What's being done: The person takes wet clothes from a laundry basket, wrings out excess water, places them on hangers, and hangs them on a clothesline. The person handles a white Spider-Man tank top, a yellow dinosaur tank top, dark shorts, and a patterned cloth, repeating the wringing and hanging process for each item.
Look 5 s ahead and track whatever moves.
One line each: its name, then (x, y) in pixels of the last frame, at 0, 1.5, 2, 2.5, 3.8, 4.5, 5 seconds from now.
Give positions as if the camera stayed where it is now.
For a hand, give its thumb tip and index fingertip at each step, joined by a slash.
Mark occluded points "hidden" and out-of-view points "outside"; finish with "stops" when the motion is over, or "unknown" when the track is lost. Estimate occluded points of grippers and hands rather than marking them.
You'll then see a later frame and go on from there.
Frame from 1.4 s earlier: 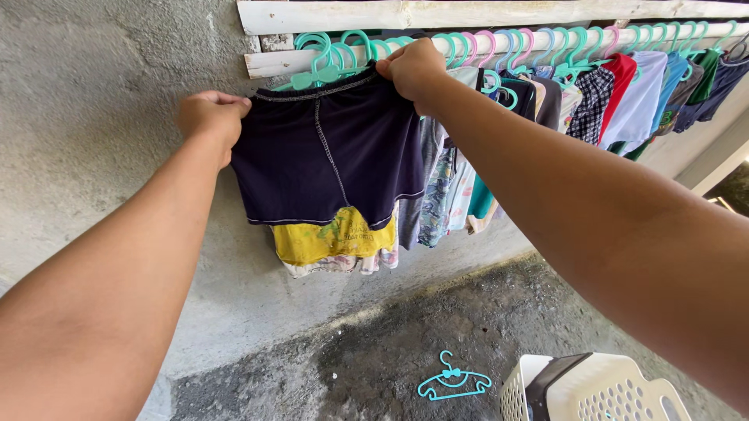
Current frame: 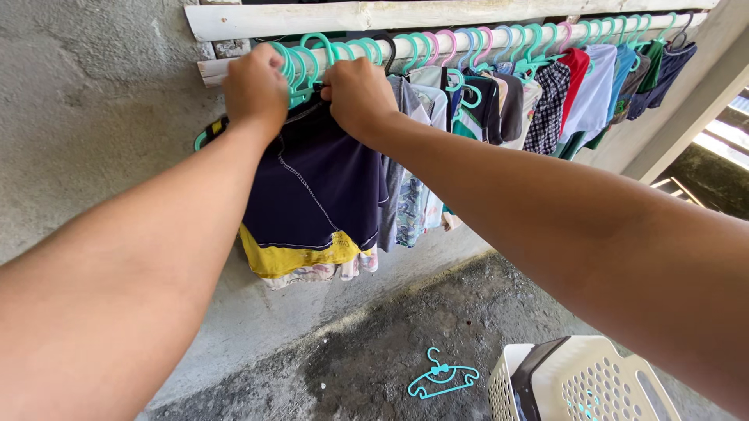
dark navy shorts: (314, 181) (290, 195) stops
blue patterned garment: hidden outside outside outside outside (653, 349) (634, 253)
left hand: (280, 74)/(276, 68) (576, 336)/(588, 334) outside/(591, 416) (540, 404)/(544, 401) outside/(629, 418) outside (664, 217)/(643, 237)
right hand: (329, 90)/(328, 92) outside outside outside outside/(659, 408) (701, 412)/(726, 364) (658, 284)/(671, 239)

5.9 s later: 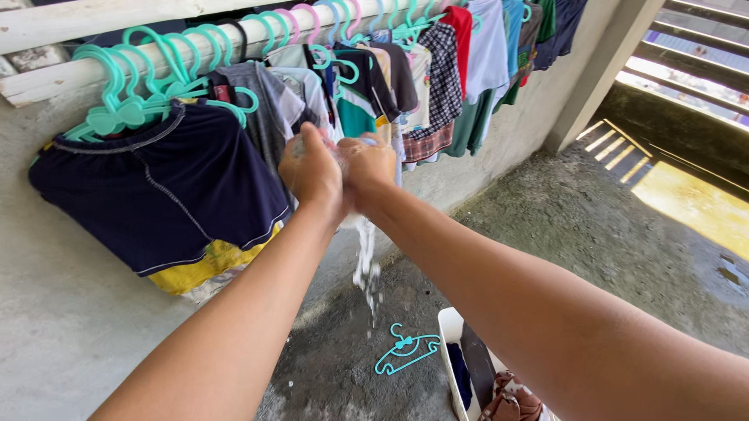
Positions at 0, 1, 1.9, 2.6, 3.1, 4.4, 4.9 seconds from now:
blue patterned garment: (343, 170) (353, 182) (428, 164) (604, 248) (664, 227) (687, 298) outside
left hand: (313, 128)/(328, 135) (334, 139)/(340, 147) (407, 131)/(428, 134) (596, 169)/(587, 164) (718, 73)/(706, 78) outside outside
right hand: (342, 142)/(344, 144) (358, 142)/(358, 150) (414, 184)/(454, 130) (637, 205)/(659, 189) (628, 287)/(614, 262) outside outside

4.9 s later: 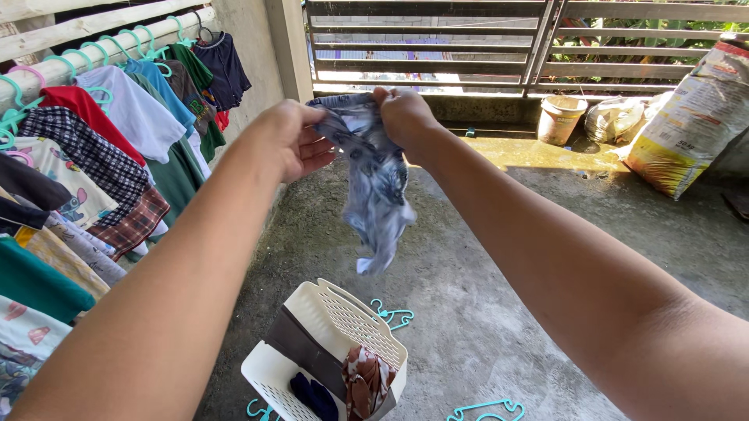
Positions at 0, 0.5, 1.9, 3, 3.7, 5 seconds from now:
blue patterned garment: (372, 175) (336, 248) (405, 263) (350, 181) (318, 236) (392, 240)
left hand: (315, 111)/(327, 118) (350, 120)/(354, 127) (418, 170)/(392, 173) (305, 179)/(328, 187) (342, 190)/(346, 172) (356, 193)/(361, 180)
right hand: (378, 95)/(373, 115) (383, 134)/(382, 137) (389, 175)/(383, 172) (373, 151)/(362, 165) (360, 217)/(368, 188) (348, 186)/(349, 190)

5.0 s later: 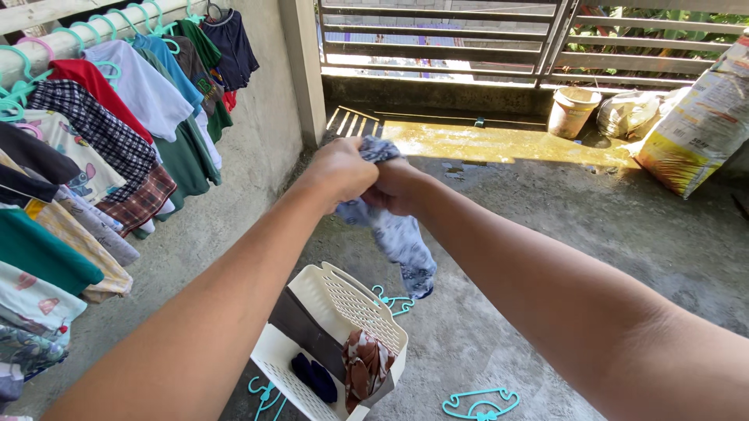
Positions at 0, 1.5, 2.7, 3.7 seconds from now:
blue patterned garment: (392, 222) (409, 249) (370, 218) (181, 142)
left hand: (358, 173)/(364, 160) (420, 175)/(427, 167) (417, 114)/(403, 106) (205, 123)/(165, 112)
right hand: (351, 168)/(352, 172) (388, 163)/(365, 167) (418, 245)/(446, 198) (253, 125)/(193, 166)

